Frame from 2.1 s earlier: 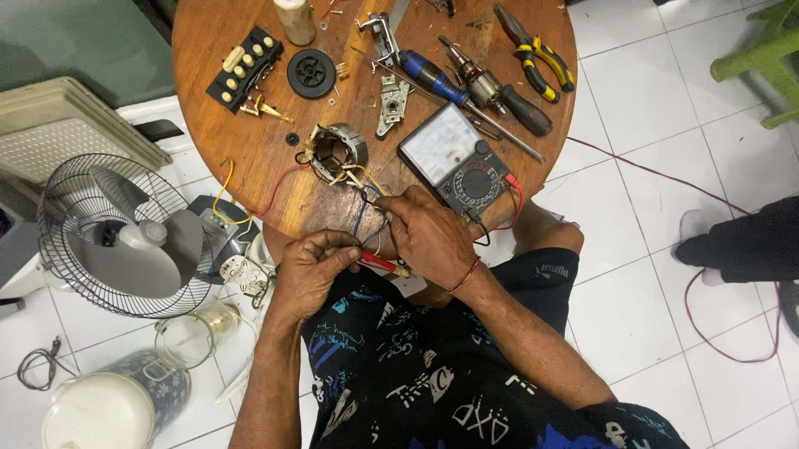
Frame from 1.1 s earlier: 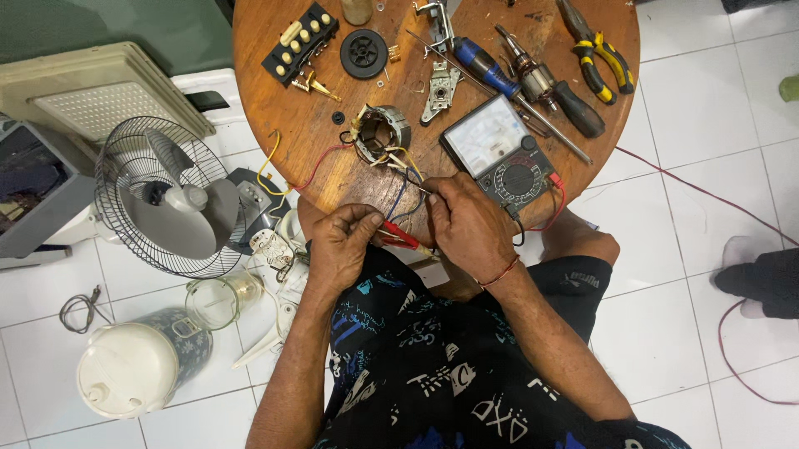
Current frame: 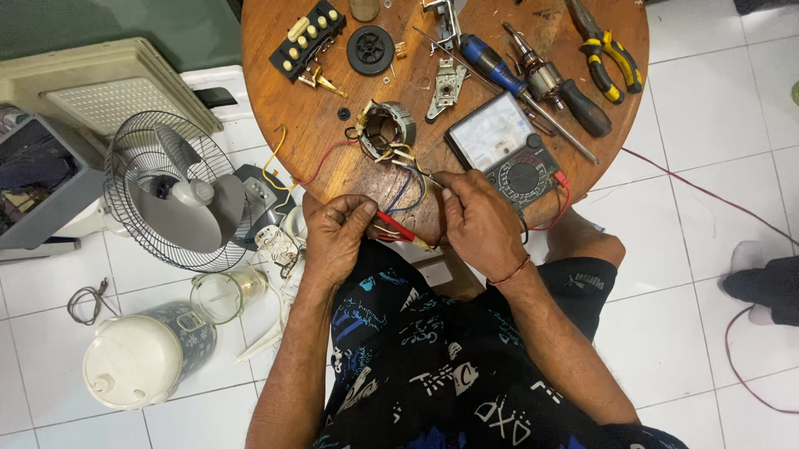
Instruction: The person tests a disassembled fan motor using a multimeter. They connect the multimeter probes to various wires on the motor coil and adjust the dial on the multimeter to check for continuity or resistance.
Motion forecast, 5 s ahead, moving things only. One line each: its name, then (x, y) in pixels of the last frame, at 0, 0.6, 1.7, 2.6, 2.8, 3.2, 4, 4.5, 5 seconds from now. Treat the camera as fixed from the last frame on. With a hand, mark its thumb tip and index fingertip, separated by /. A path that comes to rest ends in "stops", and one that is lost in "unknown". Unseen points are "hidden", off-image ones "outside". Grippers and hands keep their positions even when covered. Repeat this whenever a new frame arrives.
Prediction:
red multimeter probe: (398, 228) (364, 182) (369, 197) (369, 197) (369, 197) (369, 197) hidden hidden hidden
black multimeter probe: (439, 187) (438, 190) (420, 144) (423, 121) (439, 141) (423, 160) (436, 165) (452, 168) (448, 172)
left hand: (376, 203)/(378, 208) (344, 158)/(353, 162) (384, 161)/(379, 155) (385, 162)/(378, 153) (385, 159)/(378, 147) (390, 153)/(387, 140) (390, 153)/(387, 142) (390, 153)/(387, 142) (404, 159)/(412, 149)
right hand: (448, 190)/(435, 177) (443, 192)/(433, 182) (412, 155)/(419, 141) (406, 128)/(406, 113) (426, 140)/(424, 135) (411, 158)/(416, 151) (421, 170)/(430, 162) (419, 171)/(418, 167) (419, 173)/(421, 166)

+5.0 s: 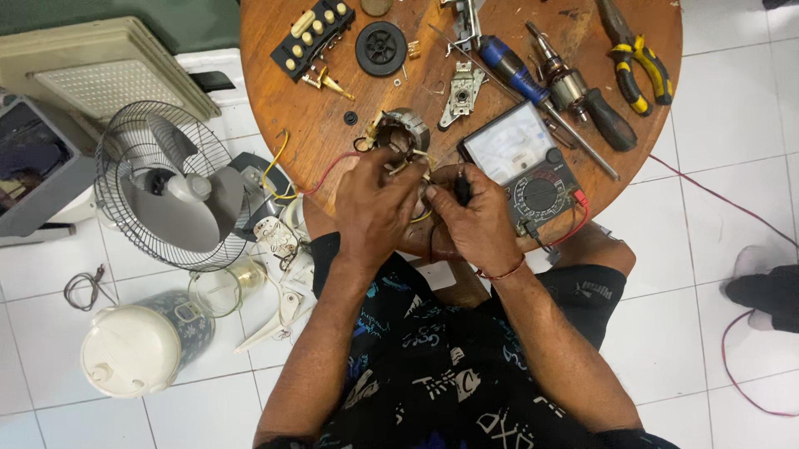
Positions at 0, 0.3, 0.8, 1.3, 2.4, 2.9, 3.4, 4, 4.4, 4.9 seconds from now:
motor stator coil with wires: (401, 135) (402, 134) (401, 135) (400, 135) (402, 135) (401, 137) (401, 181) (408, 186) stops
black multimeter probe: (461, 187) (465, 191) (460, 193) (444, 178) (445, 178) (465, 181) (488, 200) (494, 171) (485, 166) (484, 171)
left hand: (415, 174)/(424, 164) (422, 174)/(426, 163) (421, 175)/(428, 173) (411, 167)/(412, 159) (412, 167)/(410, 159) (405, 173)/(390, 145) (400, 192)/(401, 151) (405, 179)/(419, 160) (408, 172)/(418, 162) (406, 167)/(420, 159)
right hand: (430, 187)/(432, 179) (436, 186)/(436, 185) (439, 179)/(439, 181) (423, 176)/(429, 167) (429, 178)/(444, 176) (444, 182)/(449, 173) (448, 197)/(450, 181) (462, 161)/(459, 162) (457, 155)/(455, 157) (459, 167)/(463, 155)

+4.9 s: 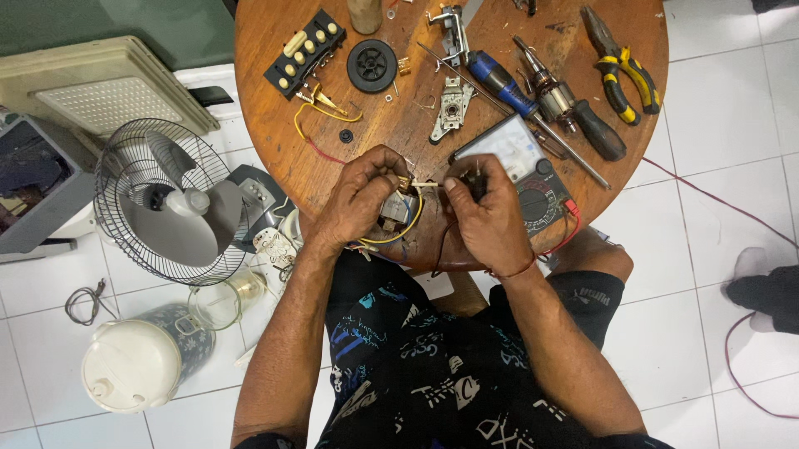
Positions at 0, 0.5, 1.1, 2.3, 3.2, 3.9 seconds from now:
motor stator coil with wires: (397, 203) (402, 204) (403, 201) (417, 205) (416, 206) (404, 199)
black multimeter probe: (474, 185) (450, 197) (459, 200) (463, 194) (460, 191) (443, 197)
left hand: (398, 181)/(412, 173) (407, 181)/(416, 176) (405, 181)/(417, 174) (442, 191)/(440, 190) (437, 191)/(439, 175) (418, 219)/(419, 169)
right hand: (450, 181)/(454, 169) (435, 196)/(427, 183) (448, 199)/(440, 184) (454, 191)/(457, 186) (448, 190)/(453, 186) (432, 197)/(429, 189)

